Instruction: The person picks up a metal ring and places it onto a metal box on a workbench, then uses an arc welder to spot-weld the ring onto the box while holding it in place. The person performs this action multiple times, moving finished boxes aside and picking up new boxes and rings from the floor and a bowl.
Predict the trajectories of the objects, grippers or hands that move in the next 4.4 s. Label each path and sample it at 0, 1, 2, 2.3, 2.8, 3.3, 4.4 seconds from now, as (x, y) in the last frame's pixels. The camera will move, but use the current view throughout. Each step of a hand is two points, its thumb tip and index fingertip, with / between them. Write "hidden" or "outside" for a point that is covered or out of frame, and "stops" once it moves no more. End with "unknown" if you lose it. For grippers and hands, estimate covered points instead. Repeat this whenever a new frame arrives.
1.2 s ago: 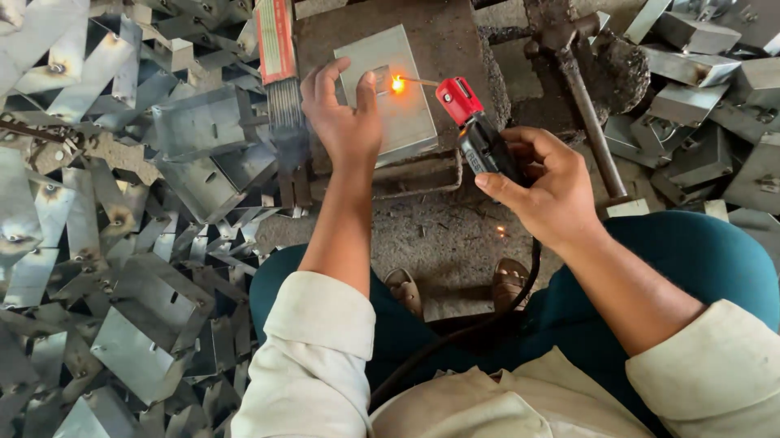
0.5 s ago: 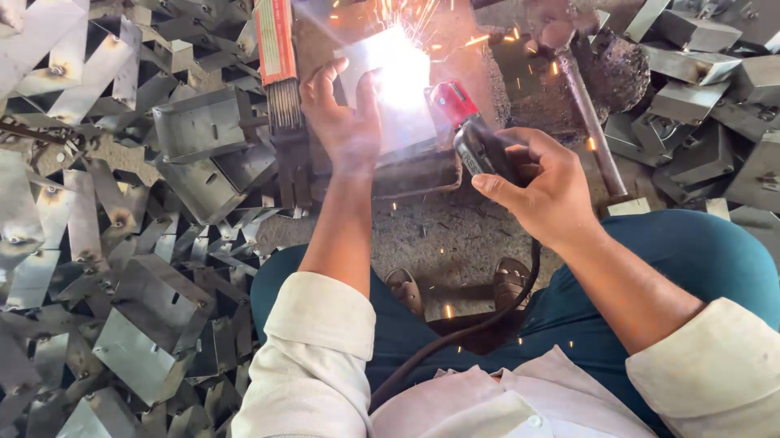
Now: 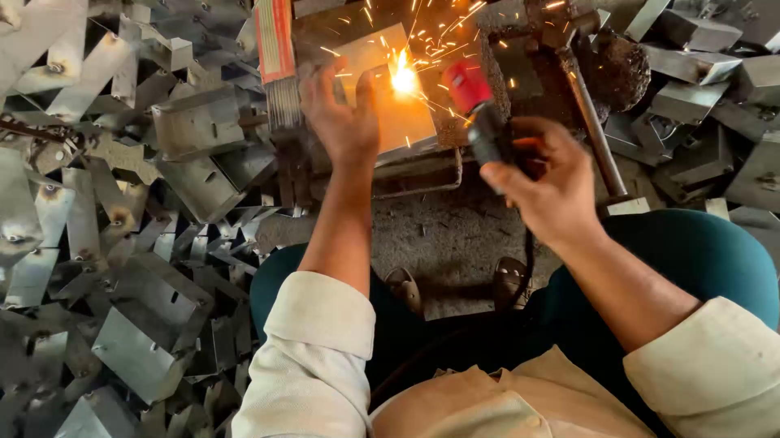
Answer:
red and black welding electrode holder: (484, 119) (577, 78) (514, 102) (500, 117) (497, 118) (492, 120) (484, 122)
gray sheet-metal box with small bracket: (386, 92) (374, 91) (395, 107) (396, 96) stops
left hand: (363, 80)/(342, 68) (417, 123)/(336, 113) (355, 158)/(332, 71) (357, 159)/(320, 67) (415, 220)/(393, 179) (423, 233)/(409, 196) (423, 231)/(415, 198)
right hand: (496, 167)/(512, 131) (605, 96)/(568, 102) (539, 146)/(550, 117) (522, 154)/(534, 123) (520, 154)/(524, 128) (526, 155)/(522, 134) (521, 151)/(515, 135)

